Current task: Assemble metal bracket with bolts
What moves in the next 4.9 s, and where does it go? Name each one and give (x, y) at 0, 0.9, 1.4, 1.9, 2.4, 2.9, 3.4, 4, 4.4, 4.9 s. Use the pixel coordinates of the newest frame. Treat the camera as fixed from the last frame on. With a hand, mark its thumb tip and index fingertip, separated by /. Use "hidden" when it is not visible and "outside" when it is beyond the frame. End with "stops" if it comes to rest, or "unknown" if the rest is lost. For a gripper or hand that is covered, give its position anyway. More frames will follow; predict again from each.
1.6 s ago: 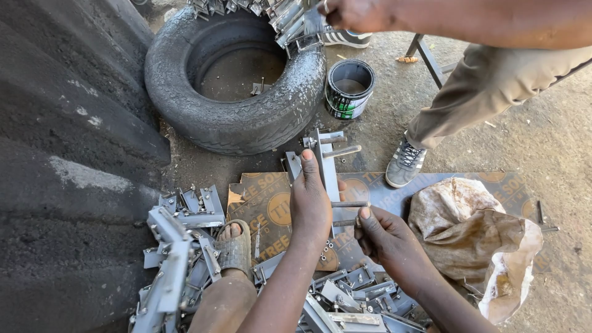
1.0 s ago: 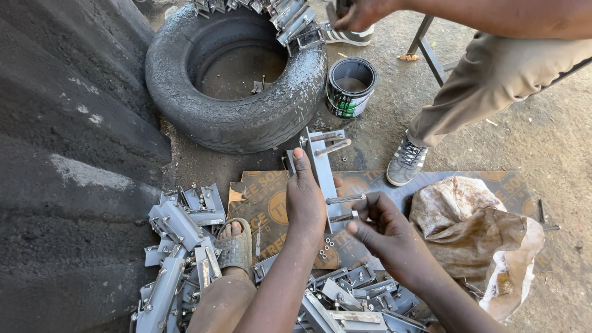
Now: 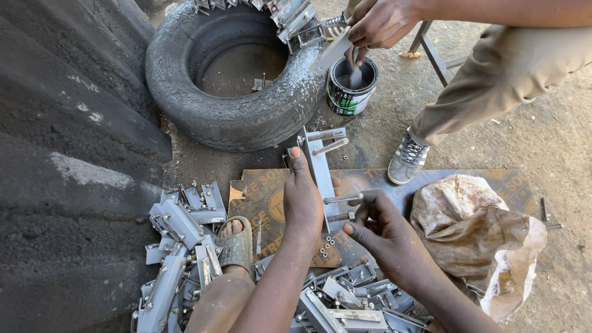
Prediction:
steel hex nut: (352, 216) (350, 219) (348, 220) (344, 223) (339, 215) (341, 220) (340, 222) stops
left hand: (291, 149)/(332, 172) (295, 153)/(337, 183) (294, 153)/(337, 185) (294, 153)/(339, 186) (288, 150)/(323, 168) (297, 154)/(331, 180) (301, 154)/(327, 183) (313, 157)/(327, 189) stops
right hand: (347, 226)/(353, 211) (341, 224)/(362, 243) (336, 229)/(339, 219) (339, 223)/(353, 244) (351, 231)/(336, 227) (361, 205)/(361, 203) (359, 211)/(365, 217) (355, 207)/(366, 226) (352, 210)/(359, 220) (352, 220)/(355, 199)

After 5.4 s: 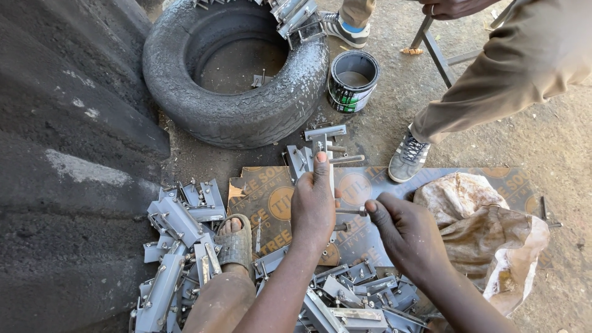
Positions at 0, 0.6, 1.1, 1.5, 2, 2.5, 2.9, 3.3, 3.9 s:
grey metal bracket with four bolts: (327, 187) (326, 187) (313, 185) (320, 191) (321, 198) (318, 206) (369, 228) (364, 224) (356, 210)
steel hex nut: (347, 226) (346, 226) (340, 216) (350, 219) (346, 226) (349, 233) (400, 269) (391, 266) (380, 251)
steel hex nut: (363, 211) (362, 210) (348, 195) (356, 200) (353, 209) (354, 210) (411, 247) (405, 248) (393, 236)
steel hex nut: hidden hidden hidden hidden hidden (355, 183) (445, 199) (432, 180) (394, 180)
steel hex nut: hidden hidden hidden hidden hidden (360, 190) (442, 212) (438, 201) (424, 189)
left hand: (317, 154)/(335, 185) (314, 153)/(337, 186) (291, 149)/(322, 175) (298, 162)/(328, 179) (298, 173)/(328, 193) (288, 174)/(332, 191) (348, 185)/(376, 213) (359, 182)/(377, 213) (349, 176)/(363, 205)
right hand: (368, 203)/(389, 228) (369, 201)/(385, 233) (348, 235)/(350, 233) (324, 238)/(323, 238) (314, 231)/(309, 227) (357, 185)/(356, 179) (454, 199)/(449, 196) (439, 187)/(426, 172) (393, 184)/(399, 178)

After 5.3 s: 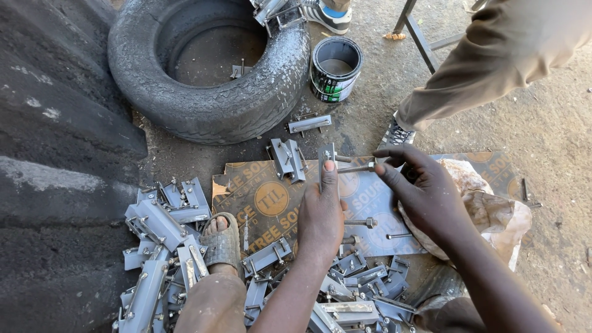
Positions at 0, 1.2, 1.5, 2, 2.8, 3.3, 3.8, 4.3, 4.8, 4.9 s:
grey metal bracket with four bolts: (330, 197) (331, 197) (333, 197) (332, 197) (334, 197) (337, 196) (349, 198) stops
steel hex nut: (370, 223) (368, 223) (370, 225) (370, 224) (371, 226) (370, 226) (377, 233) stops
steel hex nut: (372, 166) (372, 168) (373, 169) (372, 168) (372, 170) (370, 169) (382, 172) stops
steel hex nut: hidden hidden hidden hidden hidden (406, 160) (379, 156) stops
left hand: (324, 163)/(338, 195) (323, 160)/(337, 194) (326, 162)/(340, 198) (322, 160)/(341, 198) (323, 161)/(343, 202) (324, 160)/(351, 203) (330, 164)/(361, 197) (331, 161)/(365, 197) stops
right hand: (371, 164)/(373, 158) (366, 179)/(371, 151) (368, 172)/(390, 154) (378, 162)/(379, 181) (369, 172)/(369, 157) (398, 167)/(405, 153) (385, 158)/(372, 152) (377, 166)/(379, 161) (378, 166)/(376, 151) (381, 166)/(379, 152)

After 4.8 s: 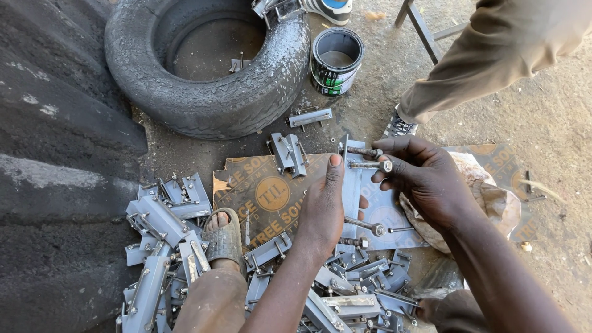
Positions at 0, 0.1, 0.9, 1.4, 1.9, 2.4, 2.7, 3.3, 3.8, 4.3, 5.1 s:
right hand: (380, 159)/(377, 144) (383, 160)/(380, 145) (394, 142)/(374, 158) (382, 157)/(379, 146) (382, 157)/(377, 149) (385, 160)/(379, 149) (388, 152)/(375, 163) (383, 160)/(375, 151) (381, 163)/(379, 147) (385, 163)/(381, 148) (387, 152)/(384, 140)

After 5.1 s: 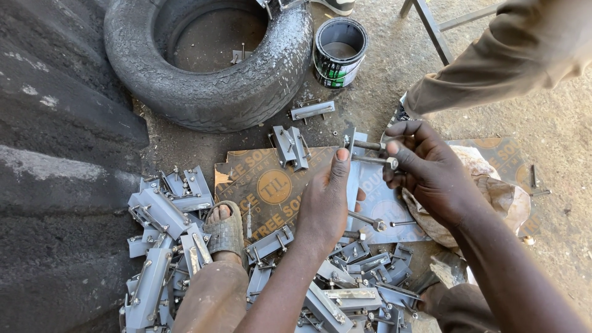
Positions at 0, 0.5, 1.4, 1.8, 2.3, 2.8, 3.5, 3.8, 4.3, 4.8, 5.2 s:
grey metal bracket with four bolts: (353, 185) (355, 188) (357, 189) (359, 189) (360, 190) (360, 191) (362, 194) (359, 192) (361, 193) (294, 163) (185, 221)
steel hex nut: (362, 236) (362, 239) (364, 242) (364, 244) (363, 244) (364, 246) (363, 249) (362, 247) (364, 247) hidden hidden
steel hex nut: (379, 225) (380, 230) (382, 232) (384, 233) (381, 234) (383, 236) (382, 241) (381, 237) (382, 239) hidden hidden
steel hex nut: (391, 163) (394, 169) (400, 171) (401, 172) (401, 175) (404, 177) (406, 183) (402, 179) (403, 179) hidden hidden
steel hex nut: (383, 147) (384, 152) (390, 154) (391, 154) (388, 155) (392, 159) (394, 164) (387, 159) (391, 161) hidden hidden
left hand: (338, 150)/(362, 186) (341, 151)/(364, 189) (344, 151)/(365, 193) (345, 151)/(366, 191) (347, 153)/(366, 191) (350, 155)/(367, 194) (356, 157)/(370, 198) (352, 155)/(367, 198) (355, 155)/(368, 200) (294, 168)/(271, 172) (167, 224)/(151, 226)
right hand: (390, 144)/(388, 132) (381, 154)/(373, 157) (398, 138)/(379, 161) (400, 133)/(378, 167) (387, 143)/(379, 161) (401, 134)/(390, 175) (392, 140)/(386, 172) (386, 148)/(381, 166) (397, 140)/(385, 173) (296, 174)/(307, 165) (160, 253)/(176, 228)

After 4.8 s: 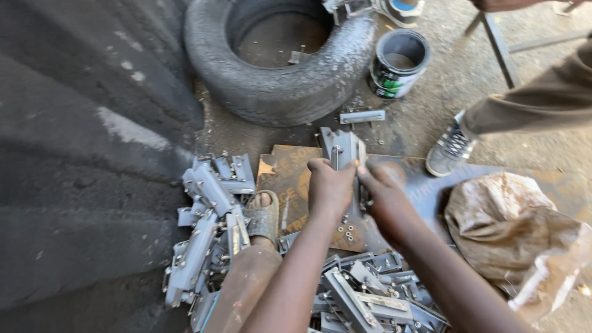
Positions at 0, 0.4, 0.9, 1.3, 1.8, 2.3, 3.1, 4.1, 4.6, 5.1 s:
grey metal bracket with four bolts: (346, 162) (231, 202) (187, 206) stops
grey bolted bracket with pale strip: (235, 229) (239, 233) (243, 238) (245, 241) (218, 207) (214, 179) (238, 163) stops
grey angle bracket with thin bolts: (327, 142) (327, 142) (327, 142) (327, 142) (327, 142) (327, 142) (327, 142) (326, 146) (324, 145) (304, 171)
left hand: (353, 164)/(327, 165) (220, 201)/(204, 200) (213, 257)/(186, 237) (204, 263)/(186, 249) (181, 248)/(157, 251) (206, 240)/(178, 218) (212, 231)/(190, 206) (314, 150)/(311, 159) (306, 149)/(304, 158) (315, 152)/(310, 155)
right hand: (356, 170)/(362, 165) (213, 225)/(226, 206) (226, 247)/(248, 233) (239, 248)/(251, 243) (201, 214)/(200, 206) (208, 180)/(208, 191) (228, 197)/(231, 193) (335, 152)/(342, 147) (314, 151)/(323, 155) (328, 159)/(330, 160)

